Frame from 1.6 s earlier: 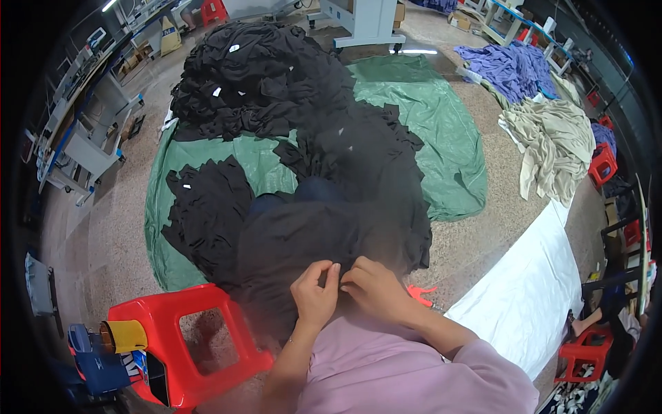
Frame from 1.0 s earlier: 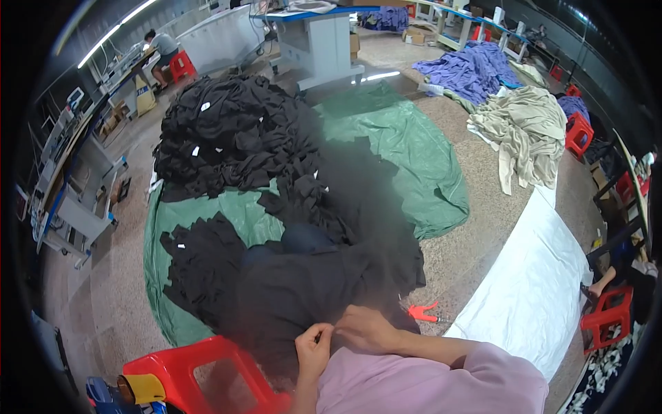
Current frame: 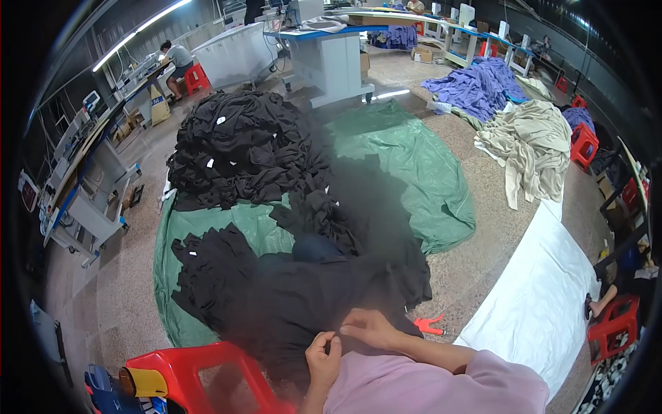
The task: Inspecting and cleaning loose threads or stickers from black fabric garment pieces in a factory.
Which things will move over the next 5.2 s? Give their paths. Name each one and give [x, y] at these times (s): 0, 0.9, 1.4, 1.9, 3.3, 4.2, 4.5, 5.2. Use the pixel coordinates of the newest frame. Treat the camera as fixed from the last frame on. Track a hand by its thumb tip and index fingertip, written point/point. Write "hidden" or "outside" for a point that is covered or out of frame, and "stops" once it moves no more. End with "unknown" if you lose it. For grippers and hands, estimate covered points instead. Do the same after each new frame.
black garment: [316, 300] [322, 301] [326, 301] [327, 301] [313, 303] [307, 306] stops
right hand: [343, 330]/[342, 329] [342, 332]/[342, 330] [336, 358]/[336, 352] [345, 352]/[349, 342] [353, 343]/[348, 337] [356, 339]/[350, 335] [356, 339]/[352, 336] [345, 334]/[347, 339]

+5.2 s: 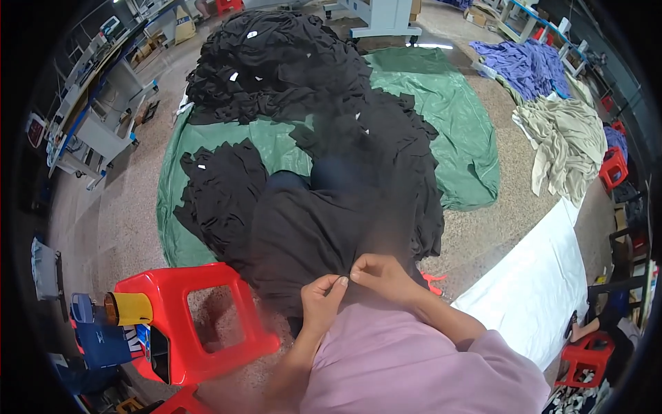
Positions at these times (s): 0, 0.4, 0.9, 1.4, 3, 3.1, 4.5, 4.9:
black garment: [316, 238] [318, 237] [320, 236] [320, 236] [321, 239] [321, 239] [498, 303] outside
left hand: [345, 280]/[348, 278] [358, 277]/[364, 288] [348, 270]/[352, 268] [349, 275]/[346, 272] [348, 283]/[346, 283] [350, 284]/[347, 282] [347, 356]/[360, 328] [169, 30]/outside
right hand: [353, 273]/[354, 279] [346, 307]/[346, 300] [354, 283]/[367, 273] [362, 282]/[363, 275] [360, 287]/[357, 278] [360, 285]/[358, 277] [578, 143]/[573, 131] [354, 1]/outside

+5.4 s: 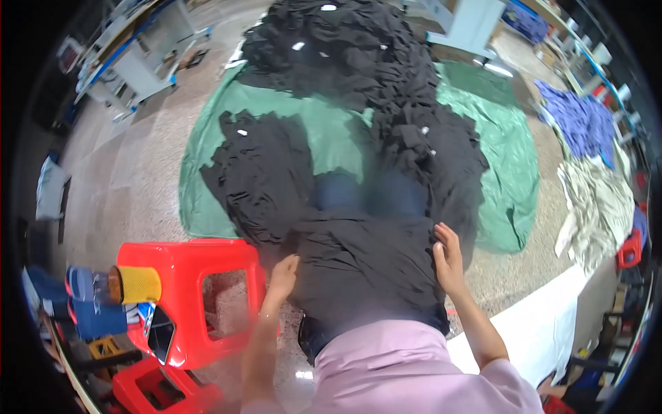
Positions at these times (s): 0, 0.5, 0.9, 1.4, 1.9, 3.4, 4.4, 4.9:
black garment: [364, 264] [403, 271] [428, 271] [523, 388] [427, 296] [385, 237] stops
left hand: [292, 256]/[293, 254] [367, 252]/[373, 208] [342, 262]/[343, 244] [57, 240]/[49, 199] [215, 84]/[223, 36] [383, 256]/[386, 256] [378, 276]/[378, 283] [379, 284]/[378, 281]
right hand: [435, 245]/[436, 228] [449, 283]/[449, 280] [481, 233]/[489, 225] [533, 200]/[531, 190] [484, 178]/[478, 180] [386, 289]/[396, 280] [391, 289]/[391, 280] [391, 286]/[391, 278]

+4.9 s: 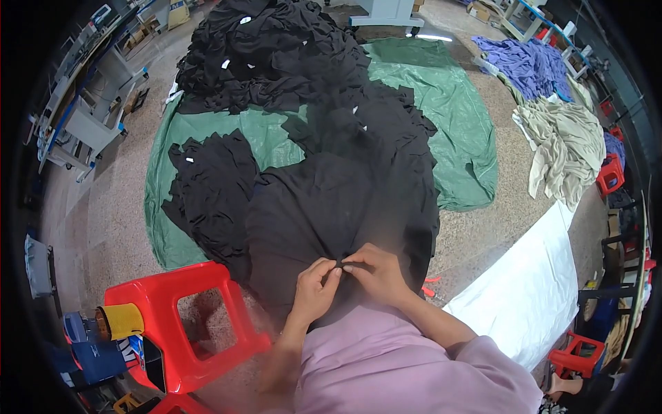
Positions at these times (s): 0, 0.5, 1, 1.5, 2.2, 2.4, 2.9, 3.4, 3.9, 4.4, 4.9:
black garment: [323, 223] [323, 222] [326, 220] [328, 222] [328, 223] [327, 224] [327, 226] [327, 227] [327, 227] [329, 224] [306, 237]
left hand: [338, 270]/[337, 267] [334, 268]/[333, 269] [354, 272]/[339, 273] [347, 264]/[348, 268] [345, 274]/[347, 277] [345, 279]/[343, 277] [347, 283]/[348, 279] [347, 287]/[345, 284] [334, 268]/[337, 271] [363, 263]/[363, 263] [365, 256]/[361, 258]
right hand: [350, 269]/[347, 261] [346, 263]/[343, 262] [346, 306]/[346, 297] [351, 283]/[355, 276] [355, 282]/[354, 273] [357, 281]/[357, 273] [357, 279]/[355, 274] [352, 272]/[350, 274] [365, 288]/[364, 282] [352, 304]/[352, 298] [367, 278]/[369, 273]

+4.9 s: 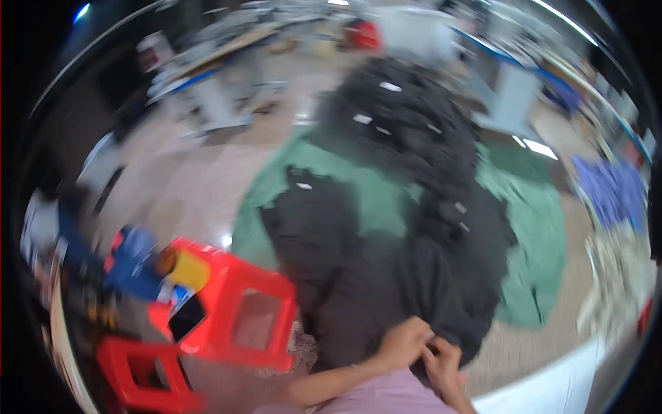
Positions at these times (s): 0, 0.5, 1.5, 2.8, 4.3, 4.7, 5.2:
black garment: [388, 295] [379, 292] [376, 290] [375, 296] [522, 387] [431, 28] hidden
left hand: [427, 329]/[423, 330] [421, 317]/[414, 314] [406, 315]/[399, 315] [413, 339]/[399, 334] [379, 377]/[400, 369] [360, 69]/[348, 34] [377, 316]/[376, 307]
right hand: [419, 347]/[423, 344] [421, 339]/[421, 334] [415, 335]/[414, 331] [418, 341]/[417, 335] [563, 250]/[561, 216] [498, 71]/[522, 52] [461, 312]/[456, 306]

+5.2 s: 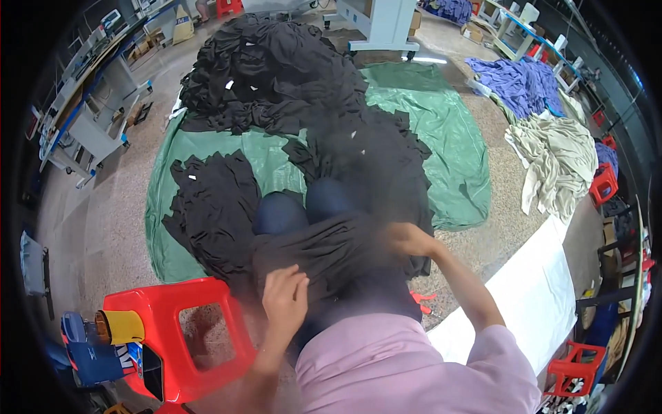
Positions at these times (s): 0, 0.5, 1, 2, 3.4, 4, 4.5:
black garment: [321, 254] [320, 256] [313, 295] [306, 235] [277, 268] [273, 269] [293, 262]
left hand: [306, 281]/[300, 273] [279, 301]/[275, 283] [176, 275]/[162, 252] [345, 235]/[343, 230] [354, 246]/[350, 246] [354, 264]/[352, 264] [364, 282]/[361, 279]
right hand: [394, 240]/[386, 236] [385, 265]/[387, 253] [485, 206]/[486, 201] [368, 211]/[362, 207] [360, 259]/[361, 252] [358, 270]/[360, 263] [368, 277]/[368, 275]

